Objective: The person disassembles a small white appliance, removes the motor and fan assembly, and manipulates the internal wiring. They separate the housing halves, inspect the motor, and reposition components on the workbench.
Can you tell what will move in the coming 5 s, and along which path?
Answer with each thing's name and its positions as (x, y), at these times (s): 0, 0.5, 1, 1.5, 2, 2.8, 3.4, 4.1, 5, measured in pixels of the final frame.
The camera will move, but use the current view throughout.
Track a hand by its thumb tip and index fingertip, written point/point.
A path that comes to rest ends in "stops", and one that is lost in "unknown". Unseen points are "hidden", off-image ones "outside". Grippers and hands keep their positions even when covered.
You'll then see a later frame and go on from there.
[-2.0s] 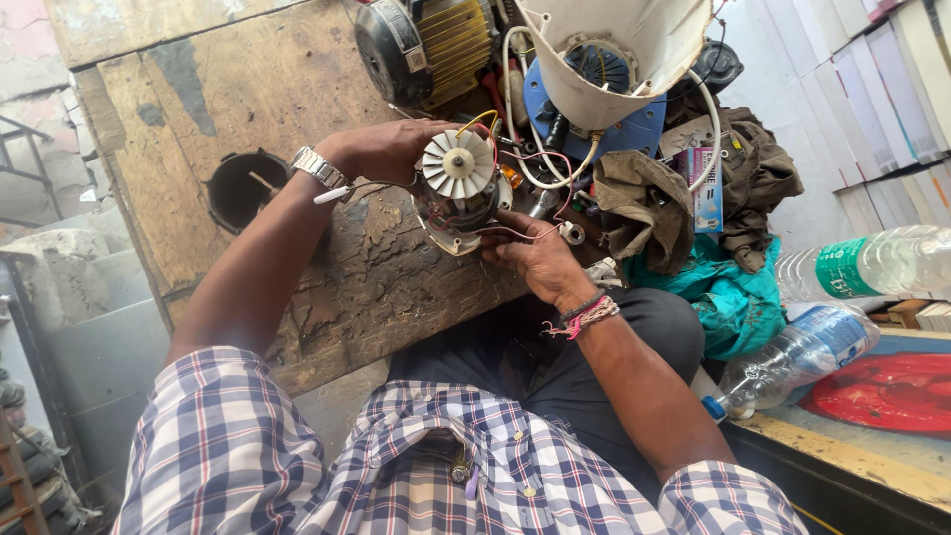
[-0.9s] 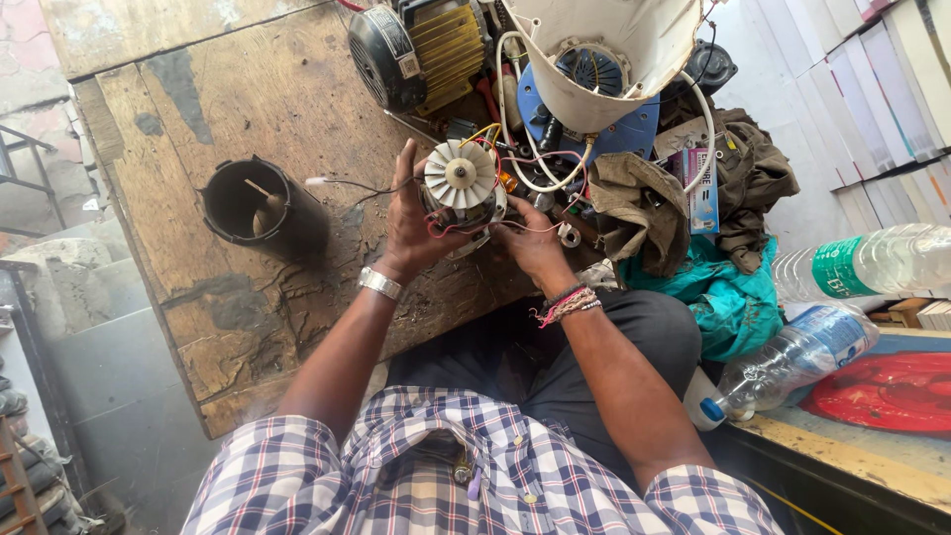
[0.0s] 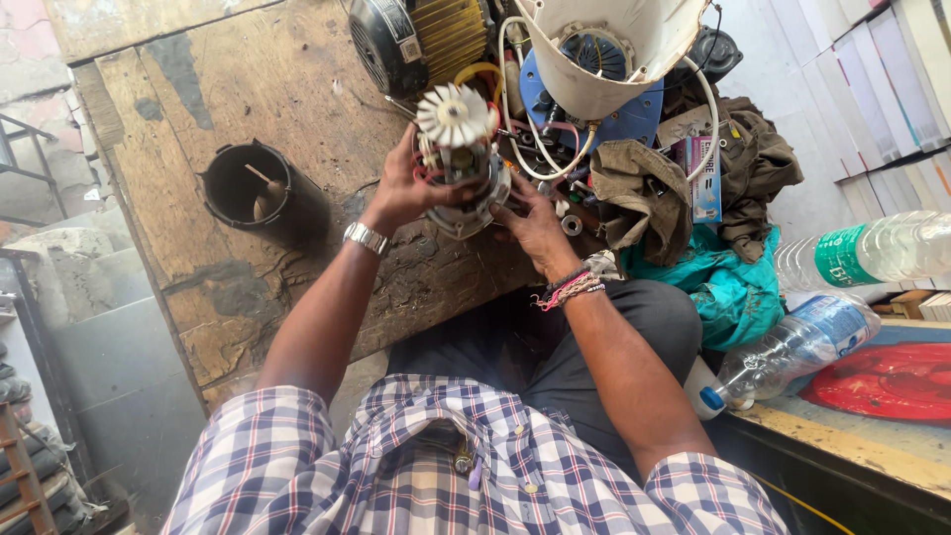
small motor with white fan and wires: (453, 141) (452, 122) (463, 170) (449, 183) (448, 182) (431, 201) (439, 195) (435, 163) (421, 135)
round white motor mounting ring: (467, 204) (467, 186) (464, 215) (466, 222) (469, 218) (457, 233) (459, 233) (461, 218) (455, 197)
left hand: (477, 194)/(451, 112) (481, 175)/(449, 87) (459, 221)/(463, 126) (463, 229)/(446, 143) (475, 226)/(446, 148) (444, 248)/(425, 159) (452, 247)/(411, 134) (459, 216)/(441, 135) (444, 187)/(439, 130)
right hand: (485, 206)/(501, 161) (479, 205)/(501, 152) (476, 217)/(498, 151) (481, 223)/(498, 160) (478, 217)/(498, 147) (467, 242)/(496, 176) (487, 224)/(492, 180) (509, 163)/(502, 165) (451, 235)/(489, 140)

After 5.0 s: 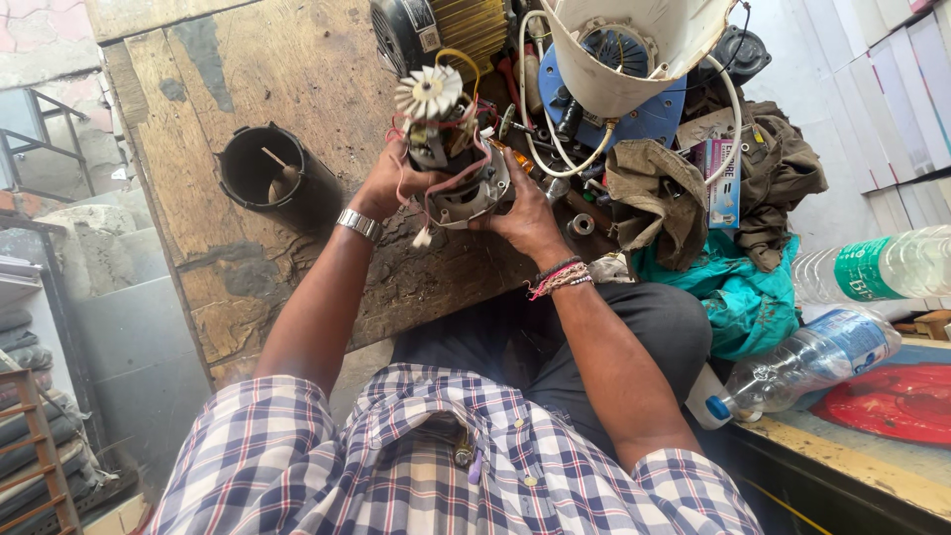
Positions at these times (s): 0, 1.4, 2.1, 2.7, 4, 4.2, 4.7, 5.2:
small motor with white fan and wires: (437, 126) (464, 179) (464, 185) (468, 190) (517, 118) (525, 131) (528, 127) (514, 131)
round white motor mounting ring: (468, 190) (472, 226) (465, 228) (461, 232) (472, 208) (470, 210) (469, 206) (455, 216)
left hand: (458, 180)/(455, 122) (476, 237)/(454, 132) (456, 237)/(438, 141) (450, 237)/(441, 154) (481, 226)/(472, 168) (485, 228)/(481, 163) (480, 229)/(480, 167) (465, 207)/(440, 146)
right hand: (462, 228)/(506, 135) (469, 249)/(506, 156) (488, 229)/(512, 160) (491, 238)/(503, 156) (486, 176)/(556, 75) (495, 189)/(569, 96) (497, 185)/(569, 93) (491, 189)/(542, 97)

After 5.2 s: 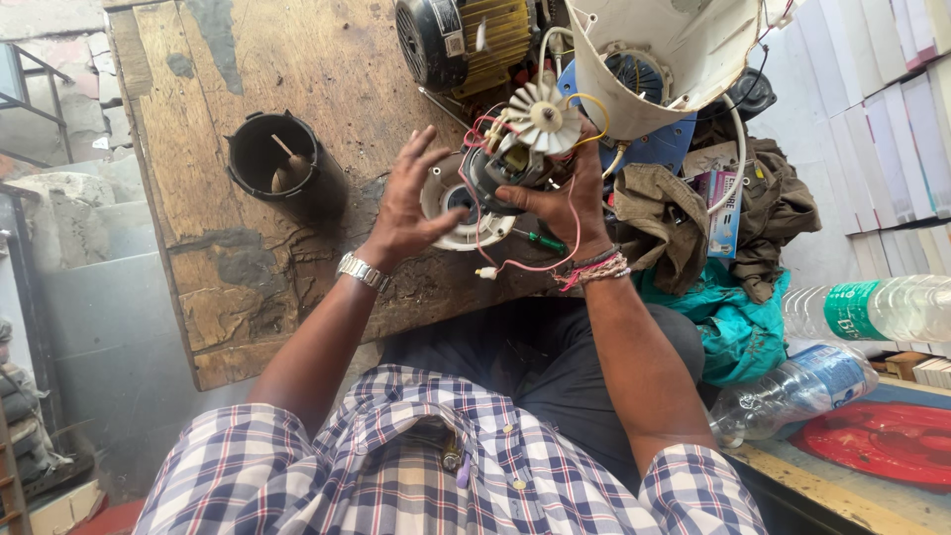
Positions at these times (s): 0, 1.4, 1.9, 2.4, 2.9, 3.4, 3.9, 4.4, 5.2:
small motor with white fan and wires: (526, 143) (480, 154) (464, 164) (467, 186) (465, 189) (470, 191) (470, 190) (465, 196) (468, 198)
left hand: (467, 212)/(448, 149) (456, 213)/(458, 104) (460, 223)/(439, 122) (443, 233)/(451, 143) (418, 213)/(410, 158) (377, 136)/(385, 128) (490, 144)/(496, 136) (477, 161)/(487, 148) (549, 139)/(548, 135)
right hand: (497, 198)/(556, 112) (462, 213)/(511, 120) (461, 224)/(479, 127) (478, 236)/(481, 146) (507, 194)/(505, 147) (575, 151)/(577, 144) (579, 95)/(577, 67) (577, 168)/(581, 164) (609, 113)/(608, 76)

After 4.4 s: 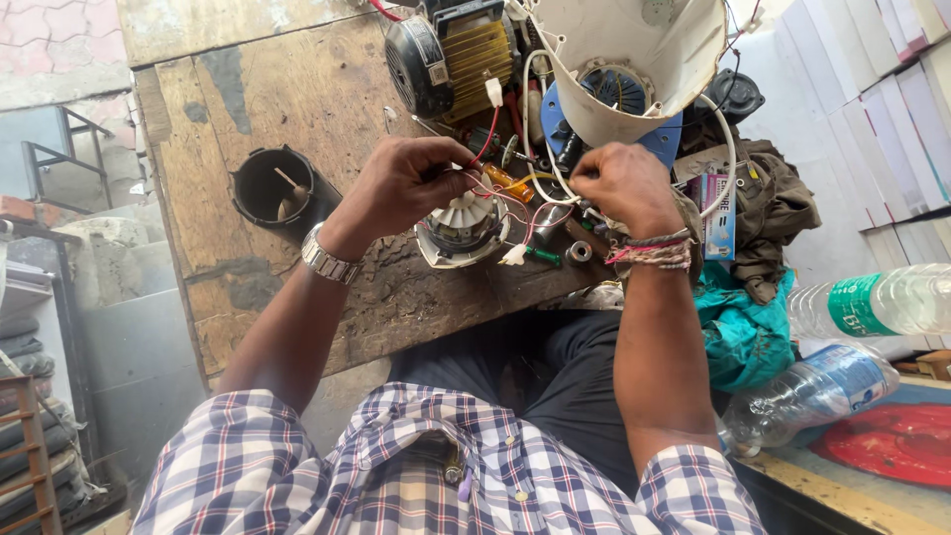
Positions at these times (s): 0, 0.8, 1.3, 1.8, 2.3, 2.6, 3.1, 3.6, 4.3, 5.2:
left hand: (469, 181)/(478, 167) (535, 155)/(535, 152) (462, 128)/(470, 70) (427, 246)/(433, 228) (364, 223)/(363, 221) (346, 203)/(350, 200) (472, 169)/(470, 160) (371, 111)/(372, 116) (406, 95)/(399, 98) (344, 192)/(345, 184)
right hand: (572, 182)/(576, 178) (589, 126)/(587, 91) (531, 149)/(528, 134) (571, 109)/(553, 105) (590, 105)/(573, 102) (592, 103)/(575, 99) (527, 153)/(524, 124) (613, 182)/(609, 169) (487, 167)/(497, 117) (546, 245)/(539, 231)

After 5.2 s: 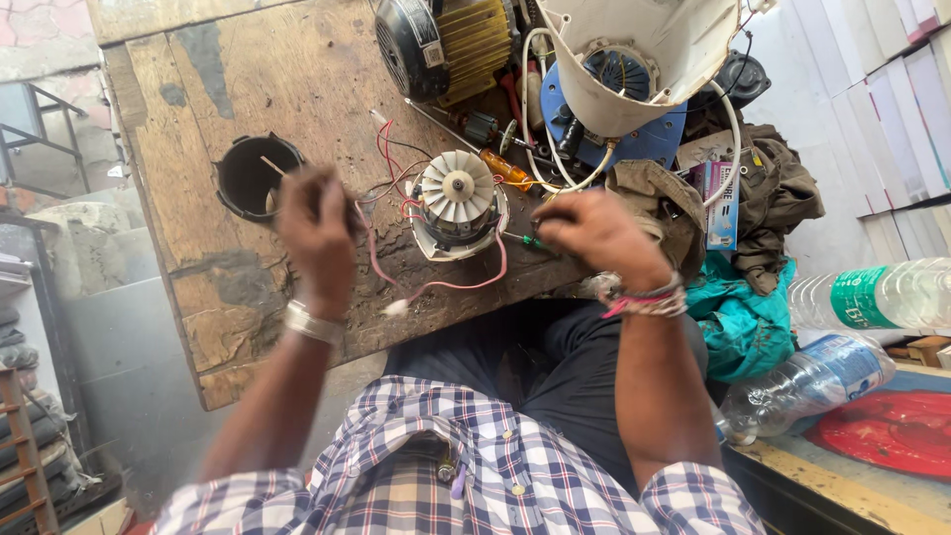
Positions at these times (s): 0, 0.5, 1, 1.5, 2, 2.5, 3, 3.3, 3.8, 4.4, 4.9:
small motor with white fan and wires: (458, 198) (459, 193) (435, 131) (440, 131) (448, 145) (470, 201) (466, 187) (464, 190) (462, 199) (478, 180) (474, 177)
round white motor mounting ring: (458, 233) (470, 231) (461, 205) (465, 203) (463, 209) (468, 240) (469, 232) (470, 234) (461, 238) (466, 216) (462, 212)
left hand: (334, 180)/(335, 171) (480, 240)/(394, 143) (467, 176)/(406, 97) (475, 175)/(428, 110) (472, 201)/(432, 106) (465, 250)/(453, 156) (469, 241)/(453, 144) (468, 241)/(451, 142) (465, 262)/(412, 189) (456, 240)/(437, 148) (444, 245)/(377, 149)
right hand: (544, 234)/(536, 219) (487, 247)/(505, 177) (485, 238)/(504, 171) (489, 227)/(504, 171) (488, 230)/(499, 173) (495, 240)/(504, 189) (495, 243)/(505, 187) (491, 240)/(507, 176) (480, 252)/(492, 180) (478, 238)/(516, 183) (520, 241)/(573, 149)

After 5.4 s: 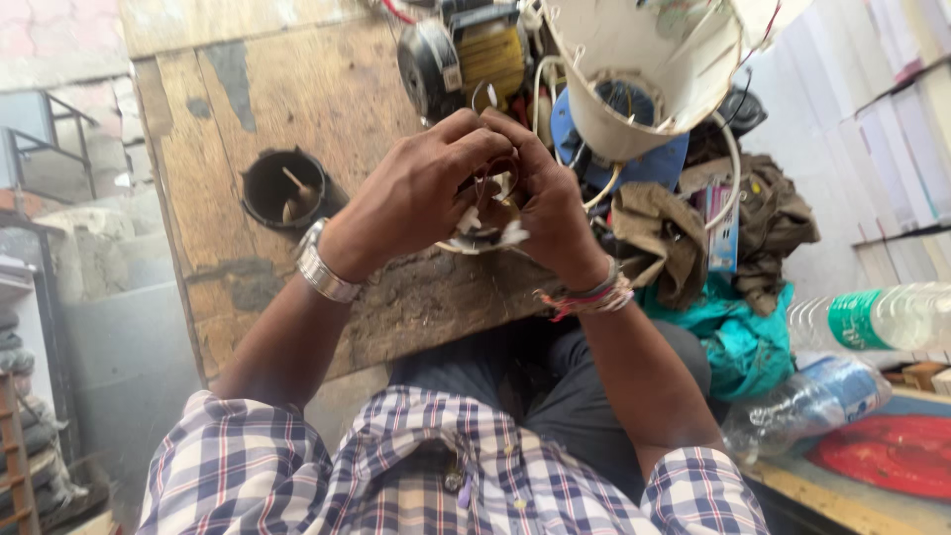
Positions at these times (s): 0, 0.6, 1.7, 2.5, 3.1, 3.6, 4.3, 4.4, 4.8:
small motor with white fan and wires: (487, 201) (479, 194) (481, 192) (482, 191) (480, 182) (493, 181) stops
white plastic appliance housing: (636, 67) (636, 67) (632, 65) (677, 86) (522, 95) (510, 154) (506, 156) (493, 162) (503, 156)
left hand: (492, 189)/(508, 152) (499, 104)/(505, 103) (511, 136)/(513, 125) (507, 100)/(515, 87) (432, 92)/(460, 93) (421, 165)/(433, 149) (412, 163)/(419, 139) (419, 164)/(420, 143) (427, 64)/(440, 66)
right hand: (474, 202)/(494, 125) (510, 177)/(522, 142) (615, 145)/(629, 119) (716, 180)/(741, 188) (626, 215)/(620, 207) (605, 256)/(588, 253) (580, 260)/(564, 257) (571, 269)/(557, 261) (574, 272)/(559, 259)

